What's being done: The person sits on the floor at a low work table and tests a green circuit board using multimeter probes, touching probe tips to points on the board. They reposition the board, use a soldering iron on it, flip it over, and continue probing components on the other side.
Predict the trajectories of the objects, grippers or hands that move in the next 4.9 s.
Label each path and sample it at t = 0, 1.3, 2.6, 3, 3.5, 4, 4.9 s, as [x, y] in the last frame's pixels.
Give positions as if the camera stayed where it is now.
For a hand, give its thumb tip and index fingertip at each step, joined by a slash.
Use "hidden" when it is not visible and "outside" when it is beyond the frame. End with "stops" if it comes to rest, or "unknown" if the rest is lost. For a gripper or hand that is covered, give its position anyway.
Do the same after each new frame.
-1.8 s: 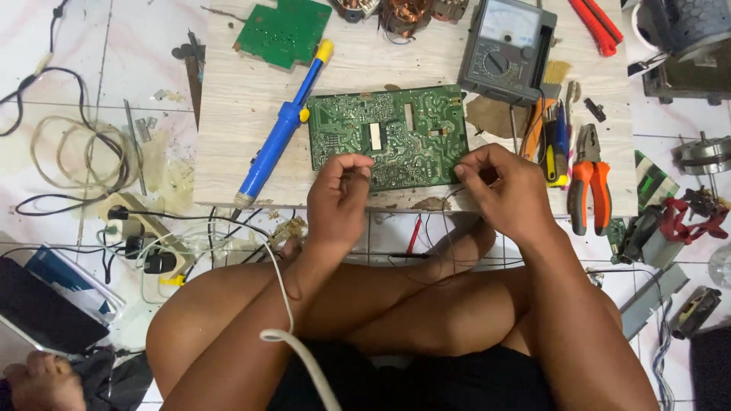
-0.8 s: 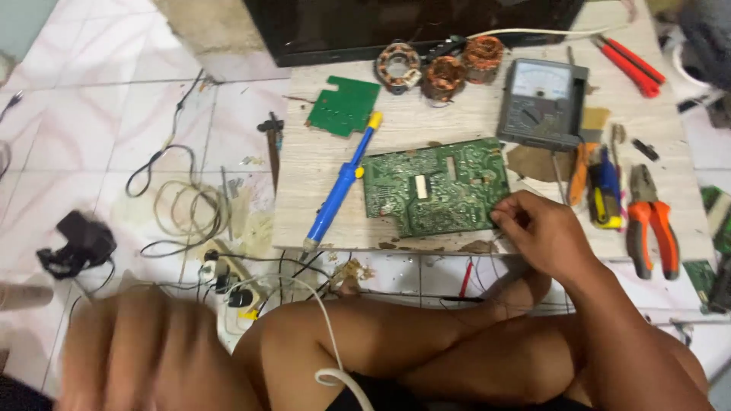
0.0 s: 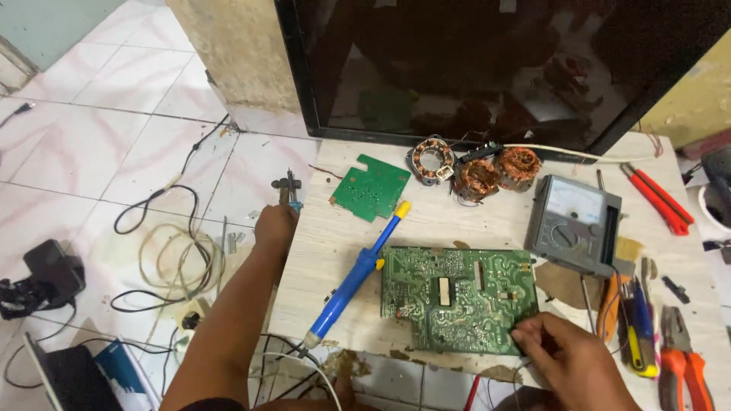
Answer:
light blue soldering iron: [294, 207] [542, 372] [586, 346] outside [569, 382] [550, 385] [526, 392]
left hand: [295, 215]/[291, 223] outside outside [446, 357]/[448, 342] [433, 345]/[443, 340] [428, 342]/[434, 329] [428, 347]/[430, 345]
right hand: [518, 343]/[520, 340] outside/[582, 388] [581, 363]/[611, 353] outside [592, 402]/[588, 384] [571, 399]/[569, 383] [542, 406]/[542, 394]

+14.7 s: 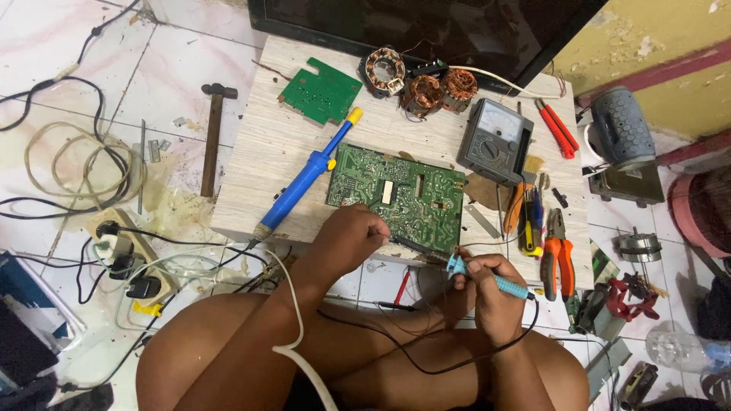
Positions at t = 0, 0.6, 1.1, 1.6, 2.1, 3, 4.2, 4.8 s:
light blue soldering iron: [458, 266] [466, 264] [488, 265] [508, 264] [508, 267] [504, 266] [495, 259] [478, 256]
right hand: [475, 269]/[474, 268] [486, 269]/[484, 268] [507, 277]/[506, 265] [526, 281]/[521, 268] [526, 277]/[519, 267] [519, 275]/[513, 267] [518, 269]/[509, 257] [504, 264]/[491, 253]

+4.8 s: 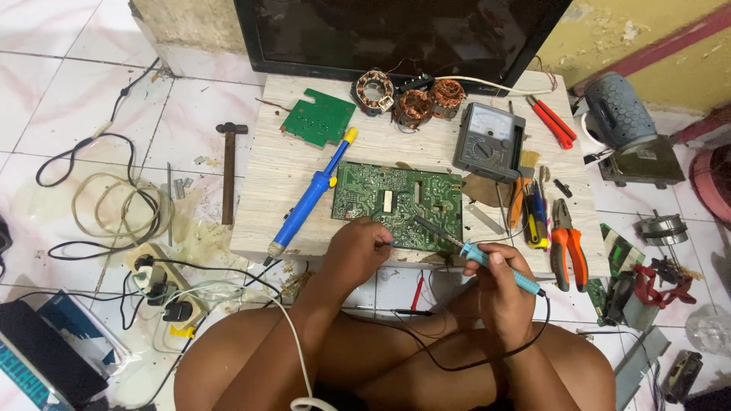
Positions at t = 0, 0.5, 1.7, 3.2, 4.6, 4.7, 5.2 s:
light blue soldering iron: [472, 252] [469, 251] [477, 251] [528, 256] [490, 225] stops
large green circuit board: [399, 205] [399, 205] [399, 205] [399, 205] [406, 221] stops
left hand: [388, 251]/[388, 246] [390, 252]/[389, 249] [380, 253]/[378, 241] [388, 239]/[378, 232] [349, 213]/[334, 190] [349, 213]/[335, 189] [389, 233]/[385, 225]
right hand: [496, 257]/[484, 248] [493, 255]/[480, 247] [493, 259]/[485, 249] [550, 263]/[540, 253] [512, 231]/[502, 224] [514, 232]/[504, 224] [481, 257]/[491, 232]

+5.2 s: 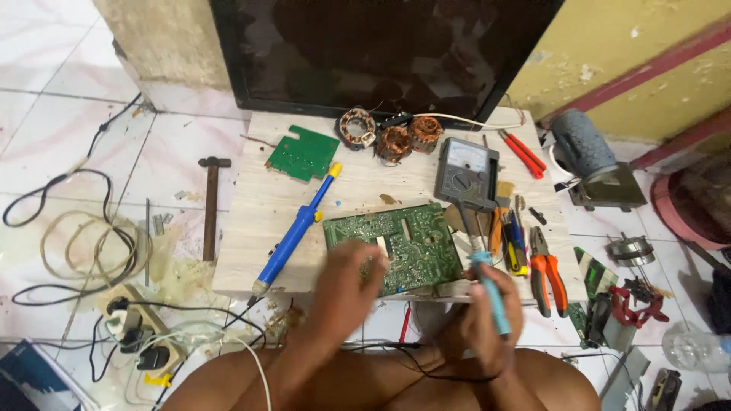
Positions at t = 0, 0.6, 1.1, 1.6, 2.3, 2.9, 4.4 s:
light blue soldering iron: [482, 264] [364, 222] outside [207, 168] [226, 179] [222, 180] [215, 193]
left hand: [385, 268]/[381, 260] [352, 257]/[359, 244] outside [208, 189]/[208, 188] [223, 201]/[205, 194] [224, 201]/[206, 171] unknown
right hand: [474, 290]/[482, 266] [458, 322]/[475, 276] [480, 299]/[502, 264] [465, 280]/[484, 249] [461, 265]/[474, 236] [460, 271]/[473, 246] [480, 291]/[500, 285]

